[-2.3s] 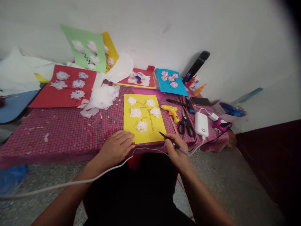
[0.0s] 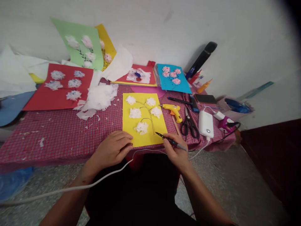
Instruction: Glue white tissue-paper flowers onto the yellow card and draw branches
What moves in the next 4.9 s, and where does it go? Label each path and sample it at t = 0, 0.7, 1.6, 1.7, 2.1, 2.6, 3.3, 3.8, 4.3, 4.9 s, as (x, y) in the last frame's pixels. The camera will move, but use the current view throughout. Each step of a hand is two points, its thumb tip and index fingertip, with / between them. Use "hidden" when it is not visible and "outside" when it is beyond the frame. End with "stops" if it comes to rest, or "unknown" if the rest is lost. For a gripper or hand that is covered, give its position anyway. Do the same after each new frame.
black marker pen: (171, 141) (171, 133) (176, 131) (175, 132) (175, 132) (175, 132) (175, 132) (175, 132) (161, 120) (154, 106)
right hand: (166, 140)/(164, 136) (166, 131)/(164, 130) (170, 129)/(169, 127) (170, 130)/(168, 127) (171, 131)/(169, 127) (170, 131)/(169, 126) (170, 130)/(168, 127) (170, 130)/(168, 127) (157, 120)/(156, 118) (152, 107)/(150, 105)

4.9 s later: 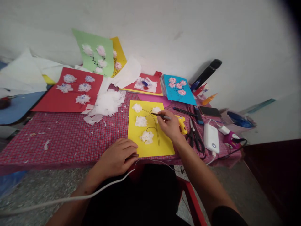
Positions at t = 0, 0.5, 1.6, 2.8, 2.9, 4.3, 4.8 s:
black marker pen: (161, 116) (154, 110) (153, 111) (158, 145) (157, 147) (167, 144) (169, 156)
left hand: (136, 157)/(136, 157) (137, 157)/(137, 156) (137, 157)/(136, 156) (140, 151)/(140, 149) (141, 153)/(141, 152) (152, 129)/(154, 127) (153, 155)/(155, 155)
right hand: (159, 117)/(157, 114) (152, 112)/(150, 110) (151, 111)/(149, 110) (159, 144)/(157, 143) (157, 146)/(156, 145) (167, 150)/(162, 146) (177, 163)/(169, 155)

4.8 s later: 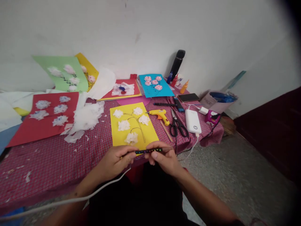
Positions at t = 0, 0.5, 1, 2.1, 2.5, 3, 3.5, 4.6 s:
black marker pen: (148, 151) (151, 156) hidden (148, 112) (132, 109) (130, 111) (132, 111) (136, 110)
left hand: (134, 154)/(138, 153) (141, 165)/(138, 173) (119, 156)/(116, 165) (107, 119)/(108, 119) (110, 121)/(111, 121) stops
right hand: (152, 154)/(148, 149) (147, 152)/(147, 158) unknown

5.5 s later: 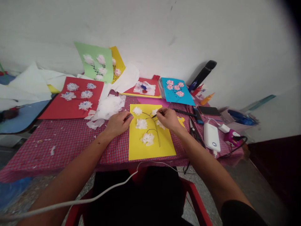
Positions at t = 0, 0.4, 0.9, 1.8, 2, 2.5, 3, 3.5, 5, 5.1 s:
black marker pen: (159, 114) (161, 115) (162, 118) (165, 122) (165, 124) (167, 126) (168, 128) (169, 135) (163, 133) (163, 134)
right hand: (158, 114)/(157, 115) (160, 116)/(158, 117) (161, 118)/(159, 119) (163, 123)/(162, 125) (164, 124)/(163, 126) (166, 126)/(164, 128) (166, 129)/(165, 130) (169, 136)/(167, 137) (161, 134)/(159, 132) (162, 134)/(159, 133)

